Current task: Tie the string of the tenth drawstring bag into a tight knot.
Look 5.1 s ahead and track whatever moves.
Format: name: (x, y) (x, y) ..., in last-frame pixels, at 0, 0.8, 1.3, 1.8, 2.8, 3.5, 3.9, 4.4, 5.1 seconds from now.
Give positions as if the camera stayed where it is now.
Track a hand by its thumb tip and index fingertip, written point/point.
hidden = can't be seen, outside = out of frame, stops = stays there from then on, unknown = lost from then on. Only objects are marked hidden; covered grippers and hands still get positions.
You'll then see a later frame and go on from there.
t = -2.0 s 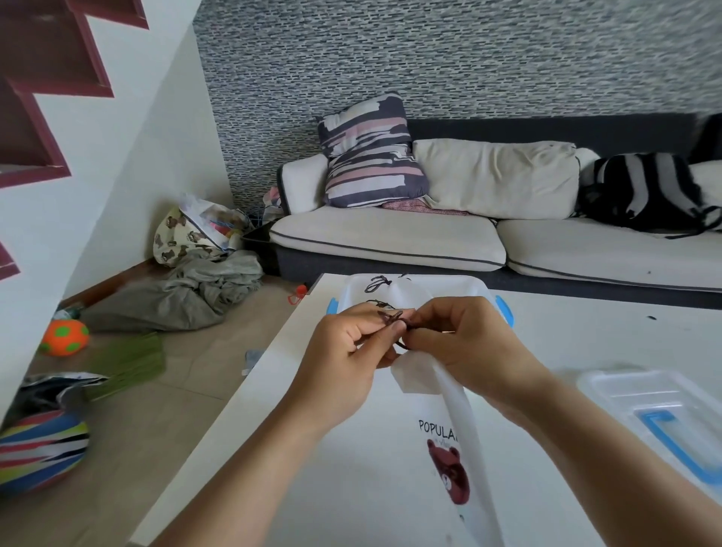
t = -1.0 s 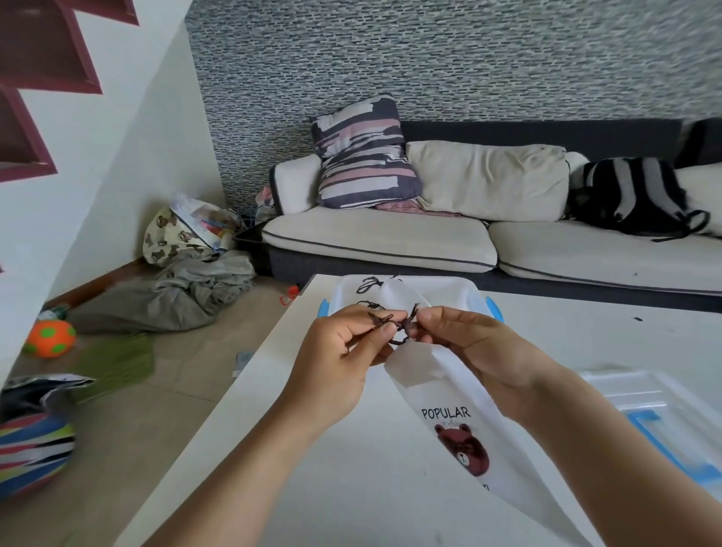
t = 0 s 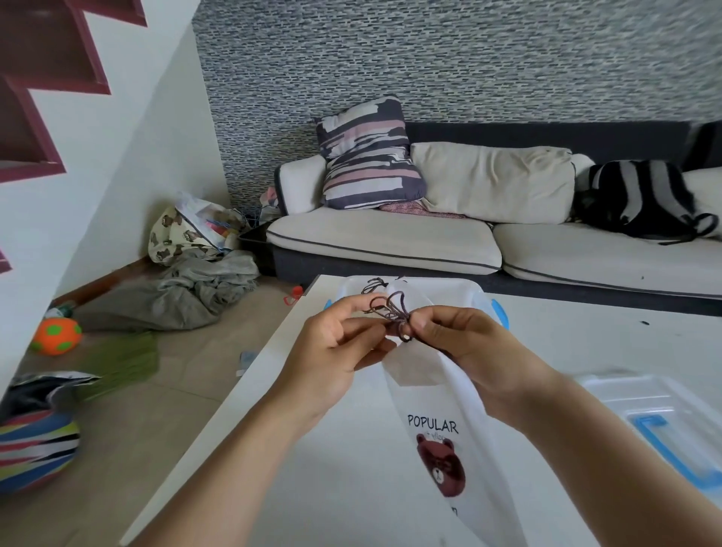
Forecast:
white drawstring bag with bear print: (449, 442) (430, 439) (430, 438) (430, 431) (444, 436) (438, 435) (450, 435) (447, 435) (435, 433)
left hand: (379, 328)/(390, 303) (389, 332)/(383, 304) (396, 329)/(391, 307) (376, 334)/(370, 329) (391, 336)/(396, 330) (384, 322)/(392, 313) (399, 326)/(394, 310) (384, 336)/(379, 314) (389, 346)/(400, 328)
right hand: (415, 323)/(405, 339) (401, 326)/(393, 349) (398, 322)/(385, 343) (408, 321)/(398, 336) (402, 327)/(393, 347) (405, 320)/(397, 333) (401, 319)/(391, 329) (401, 323)/(398, 346) (403, 329)/(396, 353)

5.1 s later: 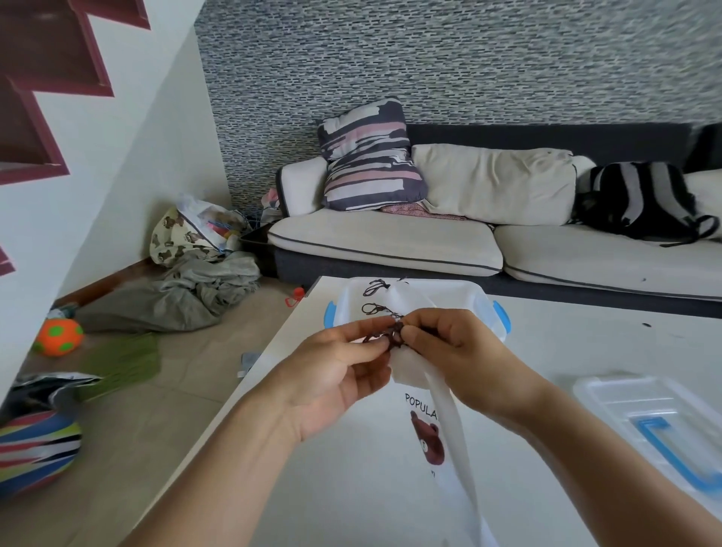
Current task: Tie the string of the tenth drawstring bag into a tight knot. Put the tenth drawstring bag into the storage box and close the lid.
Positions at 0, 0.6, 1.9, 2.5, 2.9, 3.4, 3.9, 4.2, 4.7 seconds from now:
white drawstring bag with bear print: (438, 434) (447, 433) (404, 426) (420, 339) (472, 210) (433, 307) (435, 330) (473, 347) (473, 347)
clear plastic lid with blue handle: (663, 444) (663, 444) (663, 444) (663, 444) (663, 444) (663, 444) (663, 444) (663, 444) (707, 473)
left hand: (392, 347)/(402, 329) (384, 339)/(394, 332) (340, 330)/(359, 326) (378, 322)/(381, 307) (400, 292)/(377, 259) (381, 348)/(387, 330) (399, 358)/(410, 355) (436, 360)/(420, 339) (494, 390)/(488, 357)
right hand: (405, 330)/(398, 354) (413, 322)/(406, 338) (434, 331)/(431, 319) (411, 333)/(434, 271) (496, 270)/(474, 204) (391, 318)/(419, 336) (420, 356)/(429, 327) (516, 298)/(521, 313) (618, 468)/(663, 448)

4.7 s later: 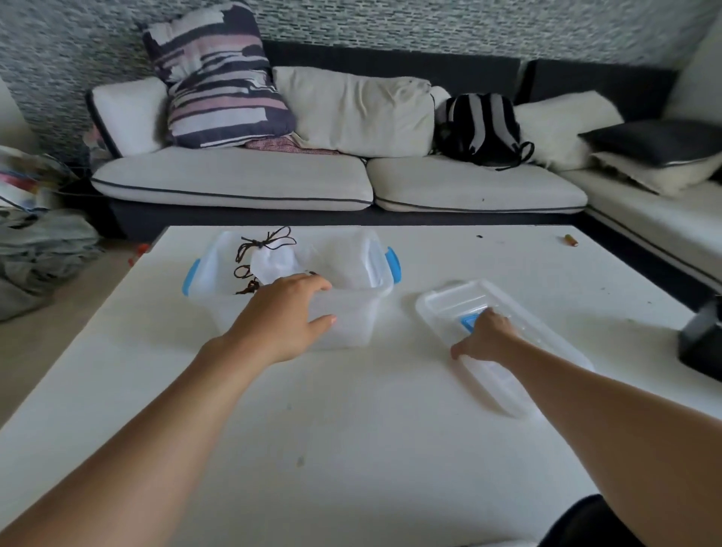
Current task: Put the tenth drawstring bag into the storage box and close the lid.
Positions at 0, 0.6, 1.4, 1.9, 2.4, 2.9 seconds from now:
clear plastic lid with blue handle: (500, 342) (258, 217) (288, 271) (292, 267) stops
left hand: (336, 313)/(331, 282) (156, 230)/(195, 244) (197, 273)/(211, 263) (215, 277)/(203, 287) (209, 274)/(208, 289) (211, 280)/(224, 274)
right hand: (450, 355)/(480, 331) (294, 279)/(290, 228) (355, 268)/(365, 247) (389, 258)/(406, 273) (402, 268)/(396, 268) (402, 269)/(390, 243)

